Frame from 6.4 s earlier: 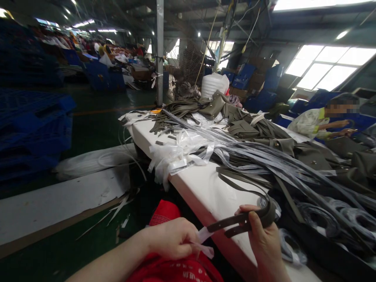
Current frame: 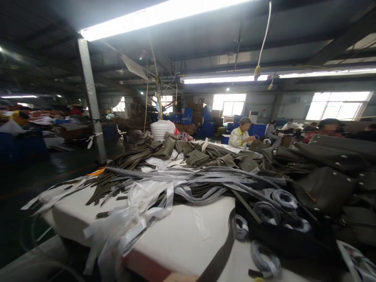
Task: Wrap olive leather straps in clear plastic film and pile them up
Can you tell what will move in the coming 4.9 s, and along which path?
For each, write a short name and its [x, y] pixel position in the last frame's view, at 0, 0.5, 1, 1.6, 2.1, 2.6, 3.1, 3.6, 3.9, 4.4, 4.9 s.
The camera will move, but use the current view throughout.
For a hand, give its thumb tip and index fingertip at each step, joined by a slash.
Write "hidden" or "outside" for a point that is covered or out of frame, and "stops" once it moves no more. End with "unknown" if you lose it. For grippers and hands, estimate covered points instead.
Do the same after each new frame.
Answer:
pair of olive leather straps: hidden hidden [194, 270] [190, 270] [196, 263] [194, 253] [204, 251] [214, 233] [206, 220] [208, 218] [227, 216]
pair of clear plastic film sleeves: hidden hidden hidden hidden hidden hidden hidden [201, 260] outside outside [187, 274]

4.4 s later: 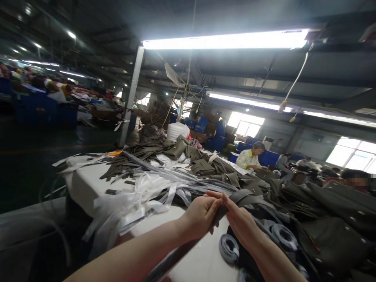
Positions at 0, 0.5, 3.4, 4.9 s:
pair of olive leather straps: [214, 219] [228, 224] [211, 169] [204, 182]
pair of clear plastic film sleeves: [173, 259] [185, 260] [206, 166] [199, 180]
left hand: [222, 198]/[218, 223] [231, 208]/[227, 233] unknown

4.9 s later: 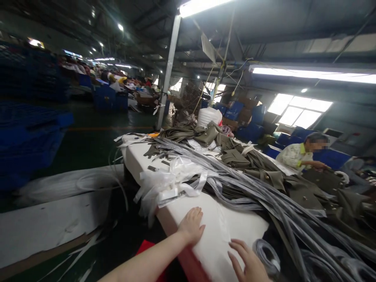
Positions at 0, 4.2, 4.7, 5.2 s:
pair of clear plastic film sleeves: hidden hidden [163, 256] [123, 281]
left hand: [205, 227]/[203, 214] [129, 207]/[126, 200] [162, 232]/[161, 227] [34, 222]/[36, 217]

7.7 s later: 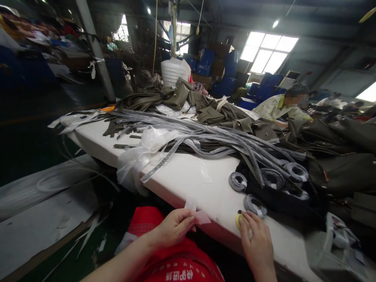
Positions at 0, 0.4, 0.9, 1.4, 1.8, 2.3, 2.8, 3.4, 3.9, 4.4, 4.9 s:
pair of clear plastic film sleeves: [195, 215] [196, 225] [199, 227] [189, 213] [188, 213] [181, 215] [174, 227] [187, 225] [182, 220] [187, 225] [185, 230]
left hand: [197, 217]/[197, 230] [196, 239]/[200, 247] [197, 234]/[194, 248] [190, 215]/[188, 229] [188, 210]/[186, 226] [175, 209]/[180, 216] [178, 207]/[173, 222] [193, 222]/[194, 224] [185, 223]/[189, 203] [193, 220]/[189, 226] [187, 236]/[188, 235]
right hand: [238, 222]/[238, 215] [199, 210]/[199, 221] [195, 216]/[201, 224] [198, 221]/[196, 226] [197, 218]/[201, 224] [201, 211]/[199, 214] [195, 225]/[195, 230] [190, 219]/[190, 219] [190, 215]/[191, 223] [195, 213]/[194, 209] [189, 210]/[191, 219]

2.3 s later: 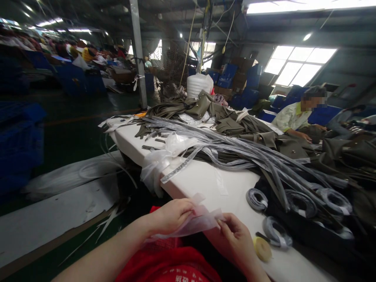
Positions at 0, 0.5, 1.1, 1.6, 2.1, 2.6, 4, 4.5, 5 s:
pair of clear plastic film sleeves: [199, 220] [192, 231] [204, 232] [199, 225] [203, 231] [201, 237] [196, 213] [186, 189] [186, 183]
left hand: [195, 212]/[198, 221] [195, 212]/[190, 225] [210, 230]/[211, 232] [201, 230]/[206, 210] [210, 228]/[205, 234] [202, 243]/[203, 243] [202, 227]/[196, 235] [186, 186]/[182, 193] [187, 181]/[183, 187]
right hand: [218, 221]/[216, 224] [213, 233]/[212, 239] [207, 226]/[207, 227] [207, 222]/[207, 231] [213, 221]/[211, 217] [206, 217]/[207, 227] [195, 221]/[199, 225] [202, 168]/[201, 163] [197, 161]/[200, 159]

